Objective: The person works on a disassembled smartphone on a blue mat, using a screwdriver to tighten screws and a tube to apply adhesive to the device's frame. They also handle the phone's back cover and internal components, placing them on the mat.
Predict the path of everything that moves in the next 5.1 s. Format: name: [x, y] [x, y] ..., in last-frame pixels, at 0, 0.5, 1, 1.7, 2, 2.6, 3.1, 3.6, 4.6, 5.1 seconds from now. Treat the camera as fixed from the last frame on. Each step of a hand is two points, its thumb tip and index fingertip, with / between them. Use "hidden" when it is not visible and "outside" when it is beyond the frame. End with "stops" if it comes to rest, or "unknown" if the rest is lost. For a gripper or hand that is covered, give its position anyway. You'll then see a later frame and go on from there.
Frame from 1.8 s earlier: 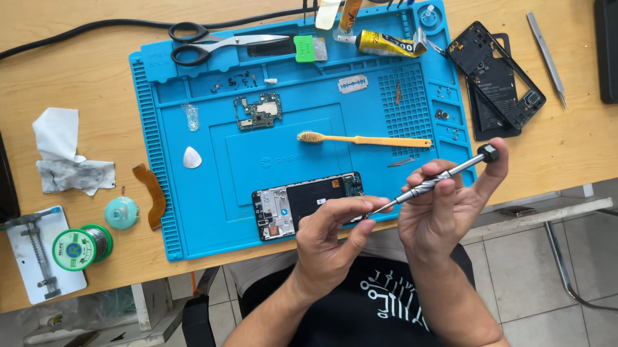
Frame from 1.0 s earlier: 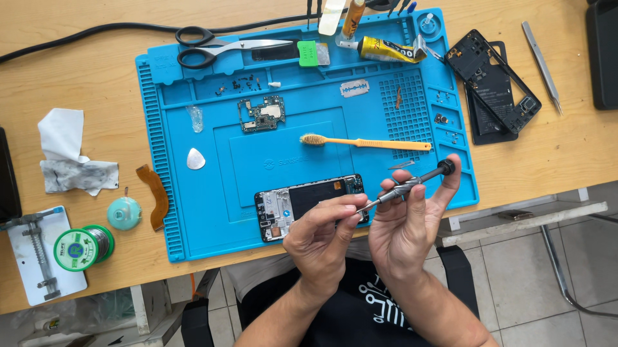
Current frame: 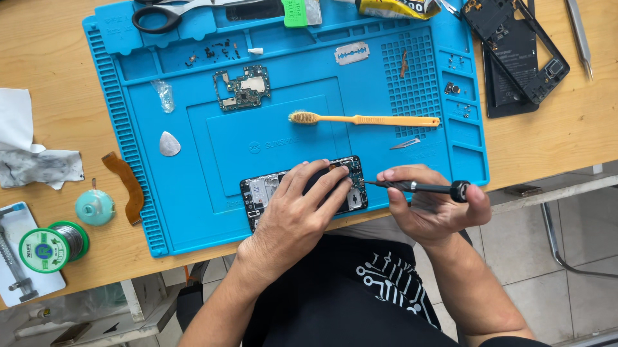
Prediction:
silver precision screwdriver: [417, 187] [405, 186] [389, 187] [377, 183] [373, 183] [374, 180] [374, 182] [373, 186] [554, 76] [462, 175]
left hand: [334, 191]/[349, 180] [337, 190]/[346, 177] [341, 185]/[346, 181] [343, 184]/[346, 182] [343, 184]/[346, 182] [334, 193]/[346, 182] [328, 201]/[348, 191] [324, 201]/[348, 193] [332, 203]/[351, 185] [403, 234]/[386, 209]
right hand: [392, 190]/[461, 196] [381, 189]/[442, 194] [370, 196]/[428, 184] [365, 190]/[386, 176] [364, 197]/[388, 181] [362, 190]/[384, 174] [363, 190]/[385, 176] [359, 200]/[379, 187] [530, 74]/outside [467, 189]/[529, 152]

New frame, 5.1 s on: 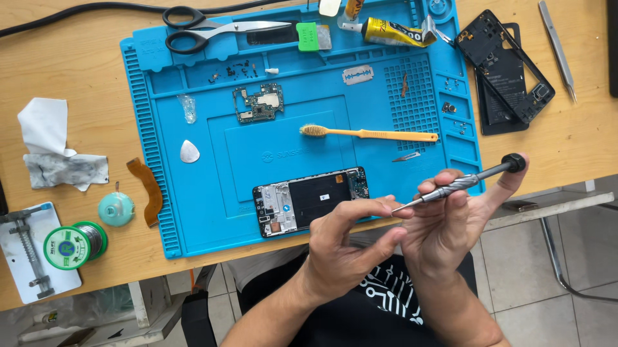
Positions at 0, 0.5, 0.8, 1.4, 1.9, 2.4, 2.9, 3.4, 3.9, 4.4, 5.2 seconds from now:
silver precision screwdriver: [458, 184] [433, 187] [429, 187] [391, 198] [388, 200] [377, 208] [380, 203] [382, 202] [377, 202] [373, 207] [327, 163]
left hand: [404, 232]/[389, 209] [382, 221]/[379, 214] [382, 218]/[377, 203] [334, 200]/[351, 187] [335, 200]/[349, 185] [336, 201]/[350, 186] [216, 185]/[222, 168] [214, 193]/[225, 177] [214, 192]/[226, 176] [221, 192]/[232, 176] [222, 191]/[232, 176]
right hand: [462, 195]/[518, 164] [437, 195]/[479, 163] [438, 194]/[489, 163] [375, 207]/[416, 197] [371, 210]/[412, 200] [367, 217]/[394, 213] [362, 212]/[389, 205] [367, 208]/[387, 194] [366, 212]/[384, 200] [361, 210]/[372, 209] [365, 111]/[352, 88]

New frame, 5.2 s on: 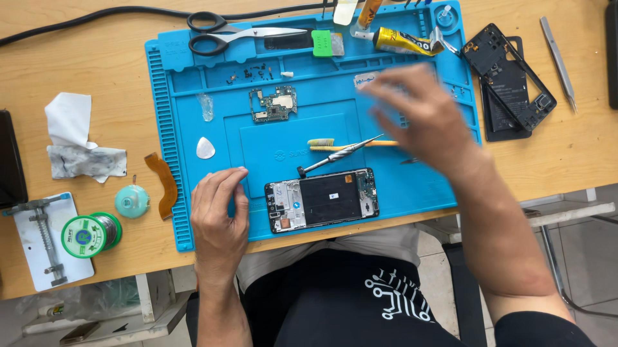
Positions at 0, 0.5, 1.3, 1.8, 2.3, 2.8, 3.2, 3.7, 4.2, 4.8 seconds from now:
yellow adhesive tube: [406, 42] [400, 134] [384, 248] [336, 218] [322, 195] [317, 196] [317, 196] [303, 222] [300, 221] [309, 217]
white adhesive tube cap: [362, 35] [344, 145] [343, 261] [203, 221] [213, 217] [214, 216] [214, 217] [213, 216] [213, 216] [208, 217]
left hand: [237, 185]/[247, 171] [320, 227]/[294, 185] [350, 261]/[339, 263] [201, 228]/[221, 240] [222, 212]/[224, 221] [224, 211]/[225, 219] [224, 211]/[225, 220] [224, 211]/[225, 219] [224, 212]/[225, 219] [220, 213]/[222, 215]
right hand: [376, 113]/[365, 90] [430, 135]/[428, 131] [406, 248]/[388, 241] [354, 221]/[339, 203] [333, 193]/[326, 182] [326, 195]/[317, 185] [329, 197]/[320, 186] [312, 224]/[302, 212] [302, 222]/[293, 212] [313, 221]/[305, 202]

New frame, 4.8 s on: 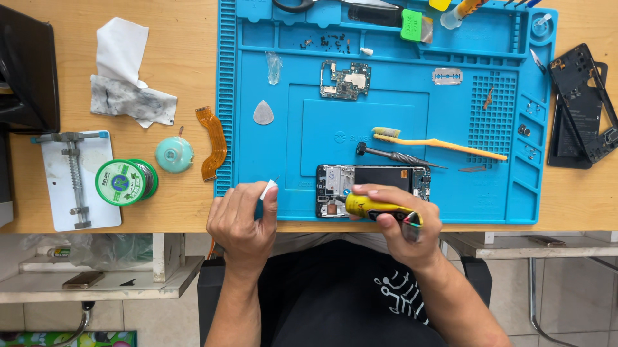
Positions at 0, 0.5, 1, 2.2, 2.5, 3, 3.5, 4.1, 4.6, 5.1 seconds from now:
yellow adhesive tube: [380, 209] [471, 232] [483, 233] [295, 131] stops
white adhesive tube cap: [267, 189] [383, 238] [419, 237] [272, 163] stops
small metallic phone component: [522, 129] [522, 129] [522, 129] [538, 132] [491, 207] [401, 220] [385, 211] hidden hidden [351, 174]
small black phone component: [527, 133] [527, 133] [527, 133] [541, 136] [498, 161] [401, 219] [411, 216] [470, 188] stops
left hand: [275, 186]/[273, 188] [382, 242]/[388, 231] [416, 244]/[417, 230] [276, 177]/[250, 157] [399, 235]/[396, 216] [412, 233]/[406, 218] [386, 209]/[386, 204] [359, 169]/[356, 173] [361, 171]/[359, 172] [348, 171]/[355, 158]
right hand: [379, 214]/[370, 192] [483, 251]/[459, 210] [499, 250]/[473, 212] [544, 132]/[548, 133] [516, 204]/[511, 202] [410, 222]/[406, 221] [424, 212]/[422, 208] [481, 186]/[475, 186] [478, 189]/[472, 188] [479, 193]/[474, 190]

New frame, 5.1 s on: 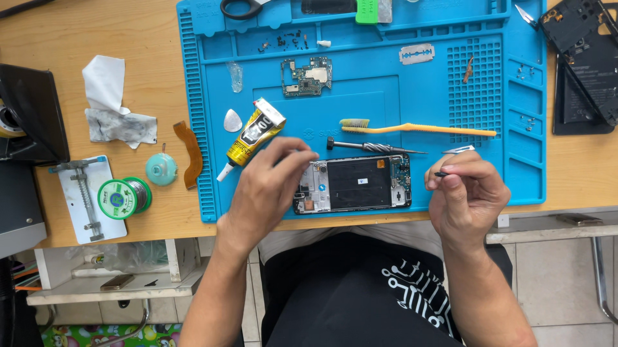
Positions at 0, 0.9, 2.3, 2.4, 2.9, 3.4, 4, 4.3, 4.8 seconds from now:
black phone mid-frame: [589, 60] [589, 60] [589, 60] [589, 60] [589, 60] [589, 60] [589, 60] [589, 60] [613, 41]
small black phone component: [441, 174] [403, 192] [304, 193] stops
left hand: [310, 167]/[315, 154] [339, 198]/[345, 186] [292, 197]/[293, 197] [292, 196]/[294, 196] [298, 201]/[301, 200] [299, 214]/[299, 199] [281, 202]/[273, 190] [285, 199]/[279, 188] [283, 199]/[279, 188]
right hand: [447, 175]/[445, 173] [407, 190]/[406, 189] [404, 195]/[397, 192] [404, 195]/[396, 193] [402, 195]/[394, 193] [400, 196]/[391, 192] [510, 129]/[512, 114] [447, 133]/[451, 119] [537, 58]/[546, 36]

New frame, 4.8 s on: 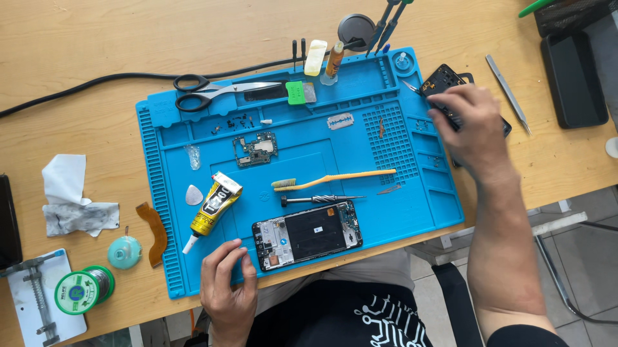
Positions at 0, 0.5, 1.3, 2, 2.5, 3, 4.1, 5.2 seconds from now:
black phone mid-frame: [462, 104] [478, 80] [435, 195] [376, 213] [372, 214] [371, 222] [363, 239] [376, 255]
small orange flex cable: [380, 127] [380, 127] [392, 159] [407, 206] [396, 201] [383, 203] [353, 219] [354, 238]
left hand: [249, 257]/[244, 248] [335, 225]/[330, 209] [379, 130]/[380, 129] [402, 204]/[404, 203] [392, 205]/[387, 205] [382, 210]/[369, 208] [355, 227]/[361, 205] [351, 241]/[358, 225]
right hand: [427, 115]/[427, 100] [474, 107]/[485, 81] [477, 198]/[458, 164] [390, 219]/[387, 181] [396, 206]/[385, 193] [386, 215]/[382, 188] [359, 241]/[344, 224] [355, 253]/[340, 241]

